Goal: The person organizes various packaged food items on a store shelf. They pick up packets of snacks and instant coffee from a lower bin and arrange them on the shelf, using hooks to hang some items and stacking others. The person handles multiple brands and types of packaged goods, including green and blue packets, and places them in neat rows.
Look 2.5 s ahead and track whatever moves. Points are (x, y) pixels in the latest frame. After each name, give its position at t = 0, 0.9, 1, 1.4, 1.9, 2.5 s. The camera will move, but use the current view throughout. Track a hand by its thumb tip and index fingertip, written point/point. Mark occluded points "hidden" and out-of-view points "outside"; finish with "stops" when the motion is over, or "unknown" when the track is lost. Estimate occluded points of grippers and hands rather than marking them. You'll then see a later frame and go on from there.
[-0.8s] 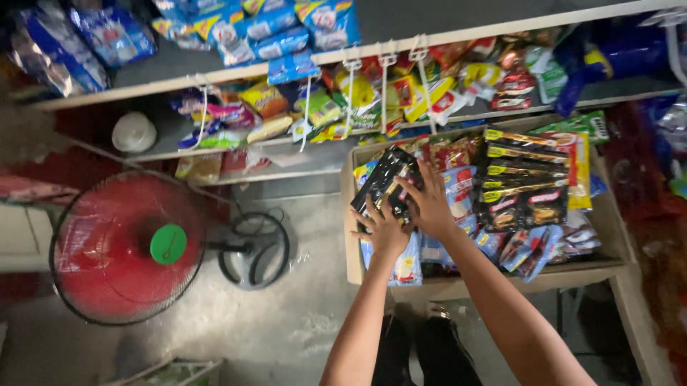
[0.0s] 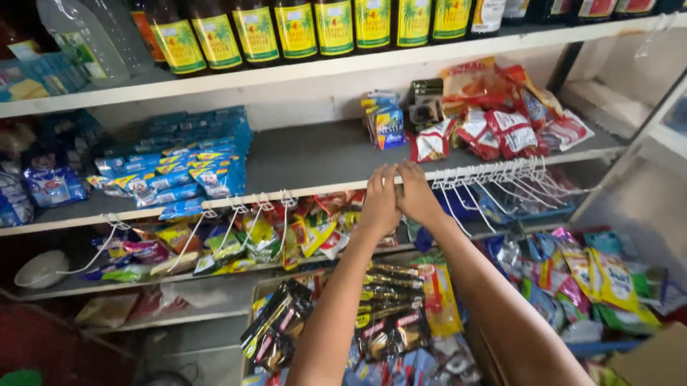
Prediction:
stack of blue Nestea packets: (389, 128) (384, 113) (374, 119) (374, 126) (374, 125) (356, 156)
stack of blue Nestea packets: (379, 104) (379, 104) (379, 104) (378, 96) (406, 76) (389, 116)
left hand: (396, 205)/(393, 165) (399, 149)/(364, 115) (396, 149)/(367, 112) (386, 148)/(371, 125) (367, 142)/(361, 124) (351, 157)/(348, 150)
right hand: (399, 188)/(398, 160) (397, 96)/(412, 91) (402, 90)/(405, 94) (386, 99)/(396, 82) (394, 98)/(404, 78) (386, 160)/(390, 134)

